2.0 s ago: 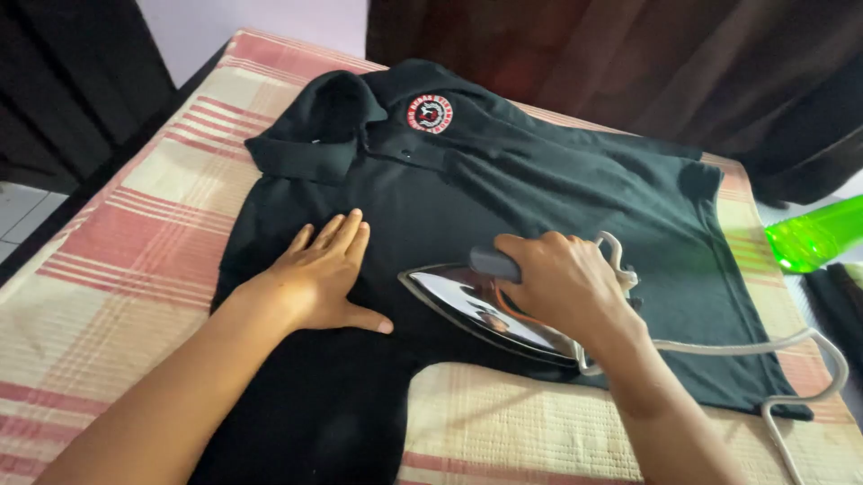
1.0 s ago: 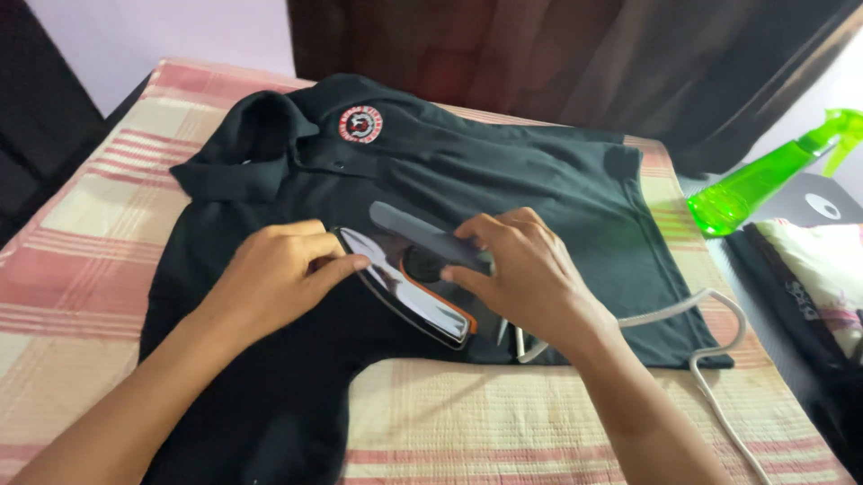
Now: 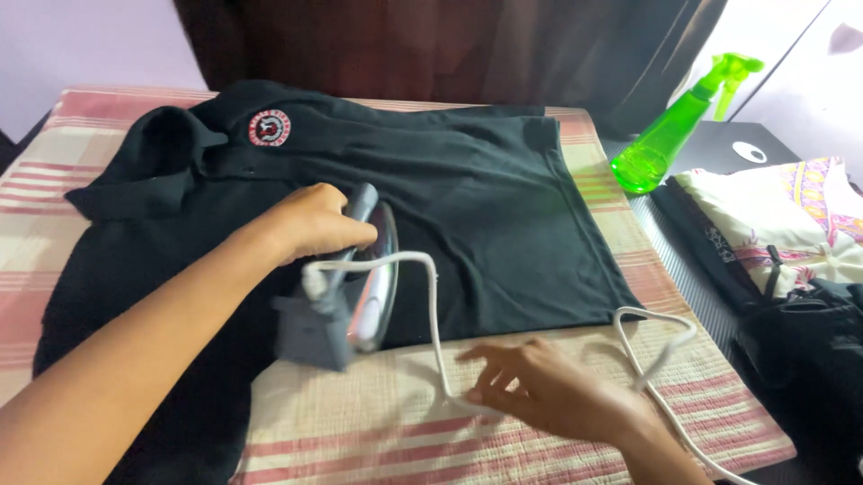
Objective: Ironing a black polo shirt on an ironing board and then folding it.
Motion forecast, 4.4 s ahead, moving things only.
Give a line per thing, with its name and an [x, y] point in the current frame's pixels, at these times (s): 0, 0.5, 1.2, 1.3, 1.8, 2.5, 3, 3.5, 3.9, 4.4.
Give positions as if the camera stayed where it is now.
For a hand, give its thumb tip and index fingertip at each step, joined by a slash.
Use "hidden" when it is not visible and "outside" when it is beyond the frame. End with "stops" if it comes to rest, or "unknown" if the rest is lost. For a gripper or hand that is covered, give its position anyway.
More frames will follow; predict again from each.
chrome and grey corded iron: [344, 276] [377, 307] [422, 301] [434, 300] [514, 294] [542, 291] [539, 287] [539, 290] [540, 286] [525, 251]
left hand: [365, 242]/[345, 248] [419, 282]/[419, 266] [490, 279]/[444, 271] [506, 286]/[459, 272] [599, 297]/[549, 274] [624, 293]/[581, 271] [619, 287]/[580, 265] [614, 292]/[583, 271] [619, 284]/[583, 263] [593, 231]/[566, 222]
right hand: [472, 390]/[459, 366] [611, 325]/[621, 317] [626, 324]/[642, 307] [629, 323]/[644, 306] [629, 325]/[642, 312] [640, 327]/[641, 317] [639, 330]/[636, 325] stops

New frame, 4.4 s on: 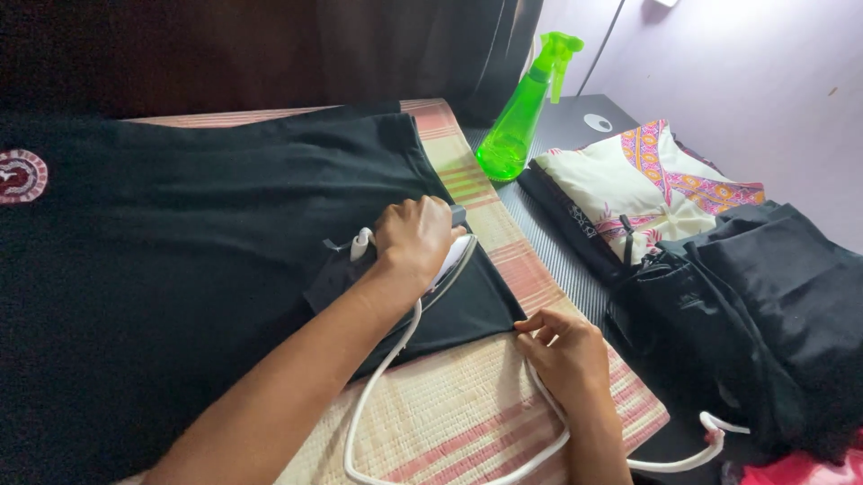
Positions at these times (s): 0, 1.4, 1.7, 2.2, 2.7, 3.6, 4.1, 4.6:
chrome and grey corded iron: [398, 267] [389, 295] [384, 299] [419, 313] [432, 311] [444, 216] [430, 203] [354, 284]
left hand: [463, 233]/[435, 228] [420, 290]/[403, 235] [387, 290]/[400, 241] [440, 308]/[411, 253] [351, 362]/[354, 328] [273, 476]/[295, 381] [281, 471]/[297, 380] [283, 473]/[295, 382]
right hand: [519, 338]/[516, 332] outside/[482, 475] [575, 344]/[602, 376] [453, 243]/[461, 287] [403, 276]/[469, 263] [430, 196]/[439, 169] [449, 178]/[448, 165] [353, 259]/[344, 239]

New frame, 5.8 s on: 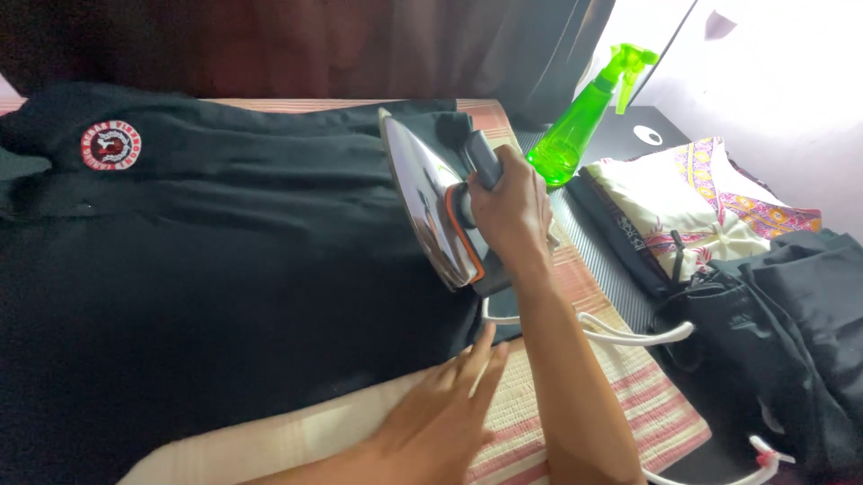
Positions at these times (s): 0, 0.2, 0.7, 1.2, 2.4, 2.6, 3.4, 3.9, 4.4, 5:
chrome and grey corded iron: [456, 209] [465, 202] [438, 252] [444, 259] [452, 248] [483, 226] [515, 231] [516, 233] [464, 240] [396, 280]
left hand: [490, 441]/[507, 349] [538, 426]/[523, 325] [555, 406]/[581, 360] [400, 435]/[429, 396] [281, 438]/[301, 365] stops
right hand: [475, 178]/[490, 183] [485, 172]/[501, 178] [442, 226]/[433, 198] [437, 233]/[430, 211] [407, 208]/[449, 208] [442, 170]/[490, 190] [486, 173]/[530, 193] [482, 178]/[519, 196] [422, 204]/[462, 211] [385, 258]/[405, 254]

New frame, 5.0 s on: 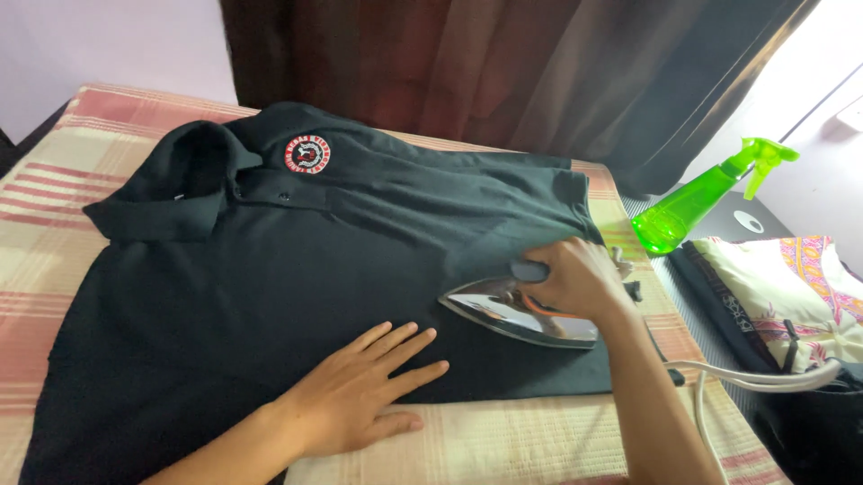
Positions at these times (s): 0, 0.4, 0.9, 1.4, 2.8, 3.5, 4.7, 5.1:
chrome and grey corded iron: [533, 307] [511, 271] [520, 262] [569, 275] [639, 293] [638, 301] [643, 312] [639, 309]
right hand: [526, 285]/[545, 285] [498, 232]/[506, 224] [507, 227]/[518, 219] [564, 238]/[574, 234] [643, 258]/[658, 259] [641, 262]/[652, 268] [645, 275]/[654, 283] [640, 271]/[656, 275]

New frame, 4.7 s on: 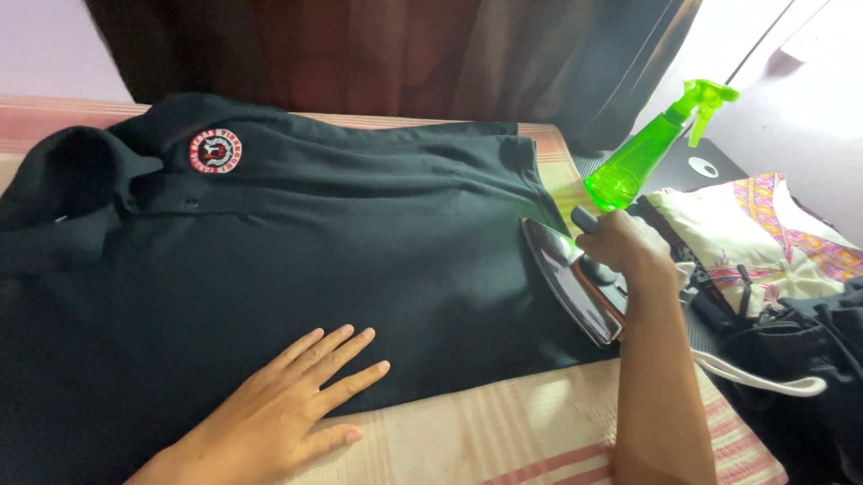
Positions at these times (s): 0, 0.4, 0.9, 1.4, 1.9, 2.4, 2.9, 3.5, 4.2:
chrome and grey corded iron: [593, 279] [591, 275] [585, 272] [597, 285] [603, 272] [559, 283] [512, 274] [450, 274] [385, 249]
right hand: [592, 240]/[603, 247] [587, 236]/[605, 237] [562, 225]/[591, 230] [580, 245]/[610, 260] [590, 231]/[622, 234] [554, 258]/[559, 252] [504, 250]/[509, 233] [446, 253]/[458, 249] [367, 214]/[373, 192]

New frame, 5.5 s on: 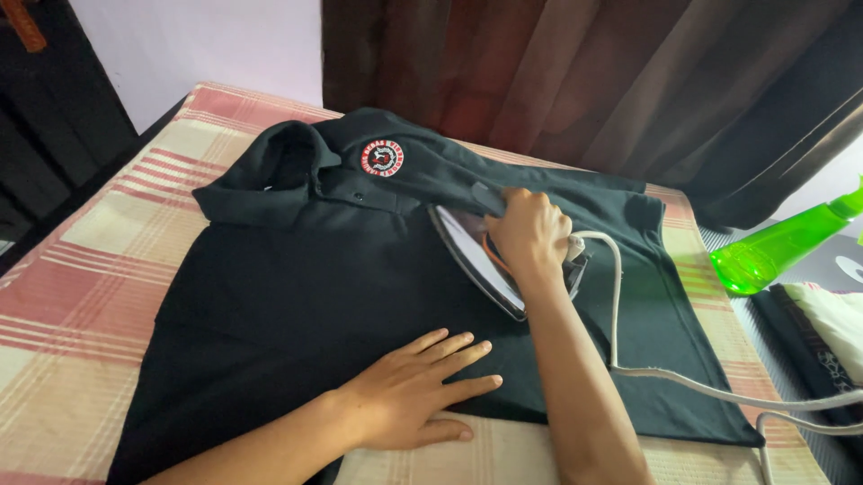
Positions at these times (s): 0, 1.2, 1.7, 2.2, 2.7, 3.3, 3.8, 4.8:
chrome and grey corded iron: [496, 256] [487, 256] [526, 271] [599, 289] [647, 306] [672, 314] [714, 328] [715, 341]
left hand: [471, 434]/[498, 381] [431, 352]/[446, 314] [431, 354]/[446, 311] [432, 354]/[447, 311] [430, 356]/[445, 313] [436, 365]/[460, 323] stops
right hand: [491, 219]/[502, 213] [469, 212]/[478, 187] [508, 229]/[522, 195] [584, 248]/[606, 223] [636, 259]/[656, 238] [660, 267]/[679, 250] [708, 284]/[728, 265] [711, 296]/[731, 293]

